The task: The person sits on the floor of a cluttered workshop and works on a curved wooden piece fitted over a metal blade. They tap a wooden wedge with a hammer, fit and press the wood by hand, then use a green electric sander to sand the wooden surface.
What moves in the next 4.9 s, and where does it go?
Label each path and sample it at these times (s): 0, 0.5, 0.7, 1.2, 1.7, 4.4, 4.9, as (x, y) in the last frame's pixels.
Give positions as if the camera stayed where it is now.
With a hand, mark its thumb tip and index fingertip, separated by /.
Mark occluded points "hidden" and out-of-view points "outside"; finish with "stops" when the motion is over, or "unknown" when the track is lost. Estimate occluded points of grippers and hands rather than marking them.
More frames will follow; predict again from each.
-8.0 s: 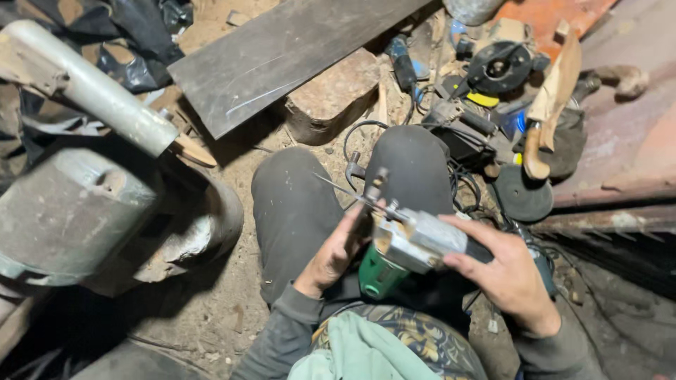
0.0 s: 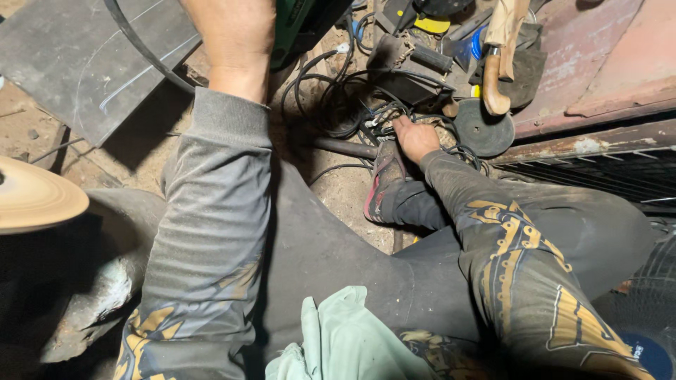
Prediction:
green electric jigsaw: hidden hidden hidden (378, 13) (354, 74) hidden hidden
black power cord with plug: (322, 95) (322, 86) (330, 104) (330, 104) outside (333, 157) (343, 159)
right hand: (398, 132)/(396, 128) (397, 138)/(395, 131) (435, 125)/(438, 120) outside outside (379, 160)/(380, 158) (382, 134)/(396, 137)

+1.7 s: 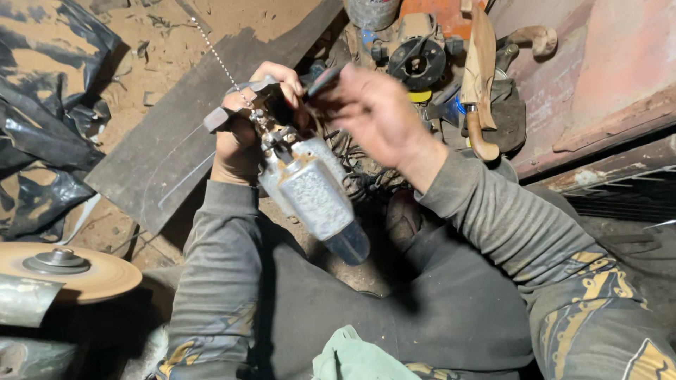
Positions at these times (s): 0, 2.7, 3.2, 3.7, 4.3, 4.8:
green electric jigsaw: (301, 174) hidden hidden hidden (348, 107) (421, 89)
black power cord with plug: (325, 82) (348, 222) (357, 223) (357, 229) (229, 173) (307, 198)
right hand: (356, 64)/(337, 78) (390, 220)/(392, 218) (390, 196)/(405, 197) (381, 195)/(394, 196) (412, 80)/(372, 104) (426, 86)/(427, 87)

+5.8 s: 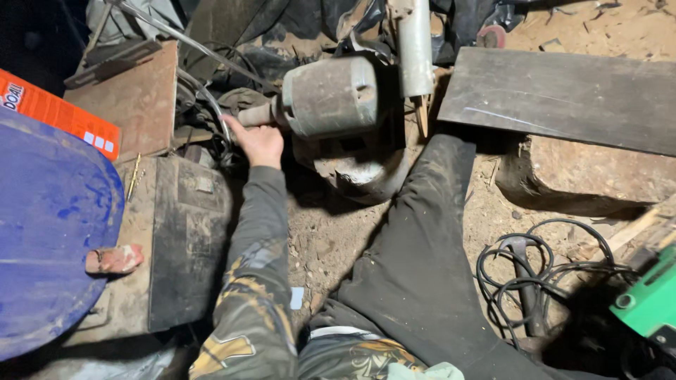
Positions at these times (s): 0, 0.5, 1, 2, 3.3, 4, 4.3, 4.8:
green electric jigsaw: hidden (639, 288) (648, 287) (645, 285) (629, 277) (598, 270) (571, 258) (518, 239)
dark wooden plank with chalk outline: (570, 100) (570, 100) (570, 100) (617, 108) (545, 92) (532, 117) (532, 116) (573, 137)
left hand: (223, 115)/(256, 115) (237, 100)/(247, 108) (235, 117)/(256, 114) (485, 110)/(488, 113) (485, 143)/(516, 147) (459, 182)/(467, 207) (462, 143)/(454, 139) (480, 147)/(477, 143)

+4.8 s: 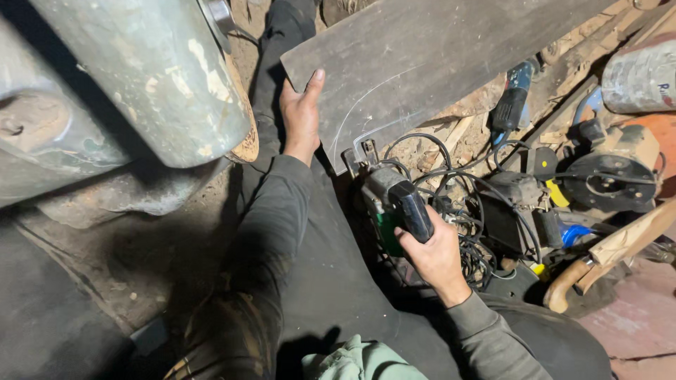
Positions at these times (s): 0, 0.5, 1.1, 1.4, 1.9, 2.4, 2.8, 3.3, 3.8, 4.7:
green electric jigsaw: (394, 206) (390, 205) (388, 204) (383, 201) (381, 195) (380, 194) (377, 192) (377, 194) (377, 195) (372, 186)
dark wooden plank with chalk outline: (433, 58) (433, 49) (441, 42) (447, 37) (436, 29) (438, 21) (442, 13) (454, 1) outside (444, 16)
left hand: (319, 73)/(311, 61) (304, 68)/(274, 69) (305, 73)/(281, 74) (311, 73)/(280, 76) (329, 87)/(290, 55) (335, 89)/(296, 53) (344, 85)/(307, 46) (352, 84)/(317, 42) (354, 79)/(318, 35) (305, 85)/(273, 79)
right hand: (399, 232)/(406, 218) (393, 228)/(400, 217) (392, 224)/(396, 219) (387, 221)/(394, 214) (386, 218)/(391, 209) (382, 215)/(388, 208) (379, 211)/(385, 208) (376, 209)/(381, 206) (375, 206)/(380, 203) (375, 209)/(384, 194)

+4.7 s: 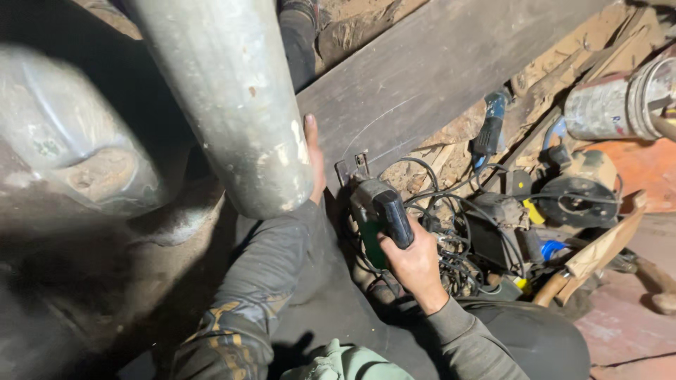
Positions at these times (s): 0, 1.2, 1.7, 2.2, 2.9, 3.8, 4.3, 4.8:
green electric jigsaw: (377, 214) (378, 226) (373, 228) (368, 229) (377, 227) (394, 232) (396, 228) (396, 226)
dark wooden plank with chalk outline: (444, 69) (421, 97) (417, 102) (406, 104) (396, 106) (380, 109) (374, 113) (379, 103)
left hand: (310, 120)/(277, 112) (314, 132)/(304, 124) (313, 134)/(307, 125) (309, 139)/(300, 131) (307, 153)/(298, 144) (309, 174)/(315, 175) (308, 178)/(311, 187) (310, 175)/(319, 172)
right hand: (381, 236)/(388, 222) (380, 246)/(385, 245) (372, 245)/(375, 252) (367, 244)/(363, 249) (377, 238)/(374, 240) (396, 246)/(396, 250) (400, 239)/(399, 242) (397, 235)/(397, 243)

